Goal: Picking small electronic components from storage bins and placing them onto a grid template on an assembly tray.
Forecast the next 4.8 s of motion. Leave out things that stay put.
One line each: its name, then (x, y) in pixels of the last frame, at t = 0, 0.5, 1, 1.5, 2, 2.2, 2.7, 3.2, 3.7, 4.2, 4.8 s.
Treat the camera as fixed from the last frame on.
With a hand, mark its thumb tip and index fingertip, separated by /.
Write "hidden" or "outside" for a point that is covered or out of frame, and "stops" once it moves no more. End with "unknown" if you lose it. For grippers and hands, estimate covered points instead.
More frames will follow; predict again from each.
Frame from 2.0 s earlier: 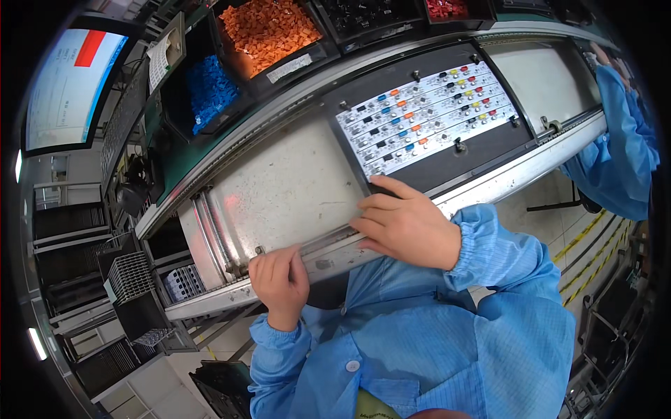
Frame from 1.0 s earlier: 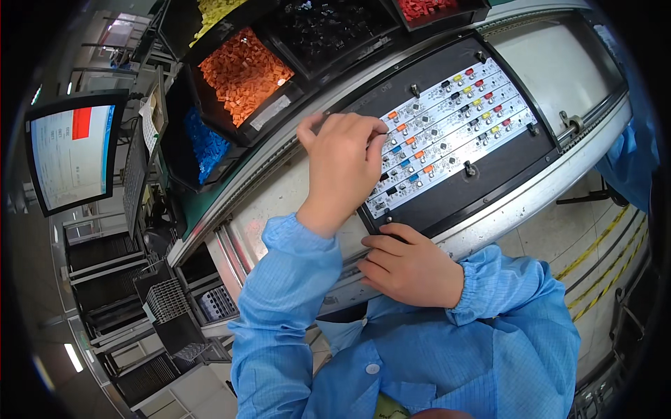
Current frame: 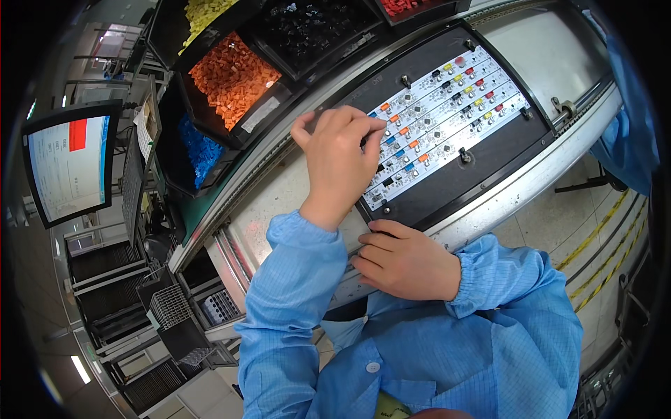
black tray with board of colored components: (440, 126) (424, 135) (425, 119) (410, 118) stops
left hand: (376, 133)/(377, 132) (308, 239)/(308, 226) (242, 292)/(241, 286) (236, 303)/(233, 292) (247, 322)/(240, 319) (250, 338)/(242, 334) (273, 392)/(264, 391) outside (324, 417)/outside outside outside
right hand: (366, 280)/(363, 264) (369, 234)/(370, 232) (378, 186)/(385, 182) (376, 176)/(388, 176) (353, 189)/(365, 187) (238, 272)/(232, 267) (206, 335)/(182, 340) (207, 321)/(186, 333) (207, 318)/(186, 331) (208, 321)/(187, 332) (209, 323)/(189, 335)

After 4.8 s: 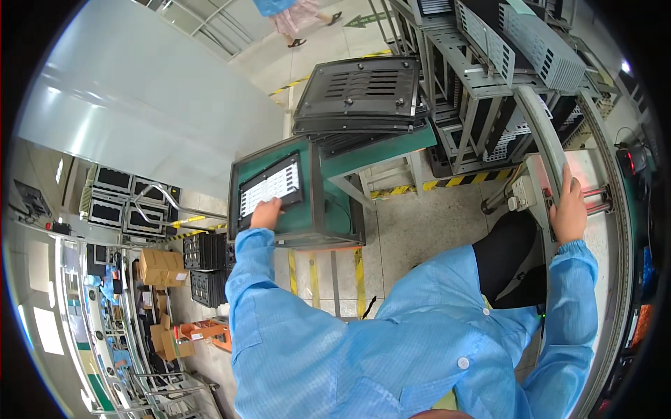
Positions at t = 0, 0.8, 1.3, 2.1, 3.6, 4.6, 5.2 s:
black tray with white circuit board: (269, 189) (394, 217) (620, 341) (599, 366) (576, 402) (587, 411) (587, 411)
left hand: (282, 212)/(277, 206) (306, 210)/(301, 178) (582, 347)/(585, 371) (602, 284)/(615, 269) (589, 254)/(604, 251) (589, 266)/(596, 268) (611, 250)/(610, 251)
right hand: (561, 207)/(569, 164) (554, 259)/(574, 238) (586, 373)/(595, 360) (567, 399)/(579, 389) unknown

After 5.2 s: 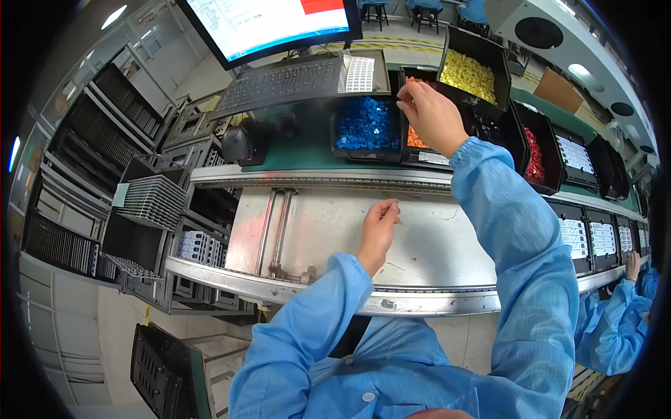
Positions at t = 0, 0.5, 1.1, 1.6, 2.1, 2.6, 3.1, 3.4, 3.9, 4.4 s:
black tray with white circuit board: (574, 238) (574, 238) (557, 234) (557, 236) (440, 225) stops
tiny wire-lead component: hidden hidden hidden (451, 209) (421, 195) (429, 206) stops
left hand: (399, 206)/(399, 201) (419, 192)/(422, 194) (435, 227)/(437, 227) (445, 208)/(453, 209) (419, 194)/(420, 181) (426, 207)/(426, 188) (428, 213)/(430, 195) (430, 215)/(424, 207) (422, 207)/(428, 224) (427, 205)/(428, 212)
right hand: (400, 103)/(405, 97) (376, 87)/(378, 84) (529, 246)/(535, 236) (533, 250)/(539, 250) (436, 223)/(435, 217) (438, 209)/(434, 206) (434, 215)/(432, 214) (438, 210)/(439, 209) stops

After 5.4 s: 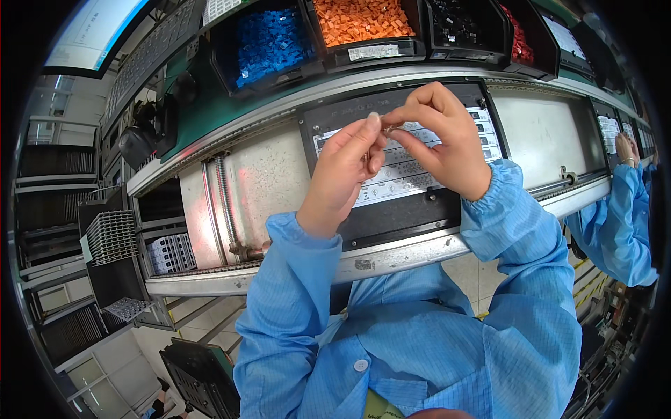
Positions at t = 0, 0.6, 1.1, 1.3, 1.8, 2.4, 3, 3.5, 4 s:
tiny wire-lead component: (387, 129) (450, 109) (439, 117) (440, 117) (444, 114) hidden hidden hidden hidden
tiny wire-lead component: hidden (375, 143) (387, 140) (392, 140) (404, 138) (416, 139) (429, 139) (459, 112) (461, 113)
left hand: (373, 117)/(393, 125) (386, 135)/(387, 117) (388, 133)/(393, 119) (390, 133)/(392, 118) (400, 139)/(399, 127) (410, 141)/(407, 141) (416, 154)/(414, 148) (408, 150)/(407, 140) (409, 150)/(411, 144)
right hand: (398, 133)/(394, 118) (461, 114)/(455, 102) (450, 120)/(444, 110) (449, 121)/(444, 111) (455, 117)/(450, 106) (422, 154)/(419, 139) (440, 145)/(433, 131) (468, 116)/(466, 107) (469, 116)/(467, 105)

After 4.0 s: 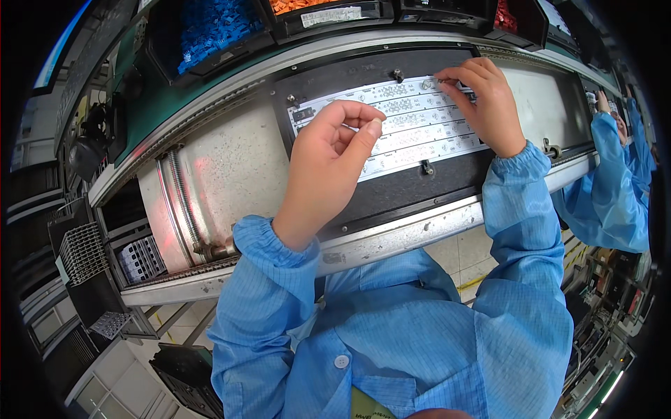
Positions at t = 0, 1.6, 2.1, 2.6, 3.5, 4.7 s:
black slotted carrier tray: (183, 384) (183, 384) (183, 384) (163, 388) (172, 211) (181, 211)
left hand: (377, 126)/(379, 119) (212, 139)/(210, 132) (195, 340)/(190, 341) (187, 368)/(174, 368) (240, 221)/(222, 193) (86, 258)/(86, 253)
right hand: (447, 86)/(443, 74) (272, 224)/(256, 172) unknown

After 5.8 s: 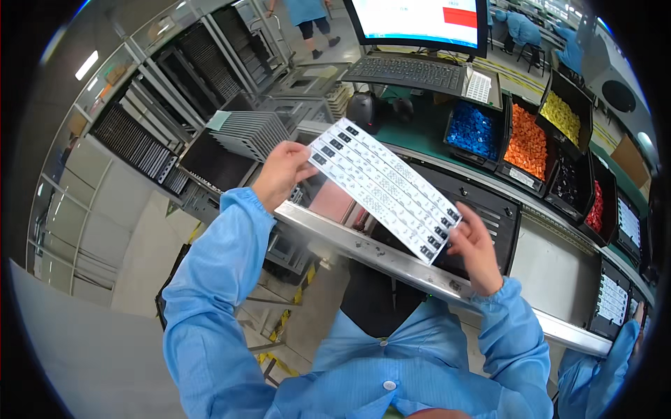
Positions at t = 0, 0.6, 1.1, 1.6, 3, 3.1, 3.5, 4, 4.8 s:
white circuit board panel: (385, 189) (396, 164) (393, 160) (448, 198) (471, 227) stops
left hand: (308, 149)/(307, 150) (332, 141)/(337, 141) (328, 137)/(332, 137) (357, 163)/(360, 165) (447, 252)/(456, 242) (445, 249)/(451, 247) (463, 214)/(474, 199) (455, 206)/(461, 199) (408, 195)/(410, 181)
right hand: (453, 230)/(454, 206) (457, 191)/(455, 170) (451, 186)/(449, 165) (513, 237)/(511, 229) (503, 268)/(509, 259) (503, 262)/(506, 254) (514, 229)/(513, 219) (517, 231)/(516, 228) (564, 201)/(573, 189)

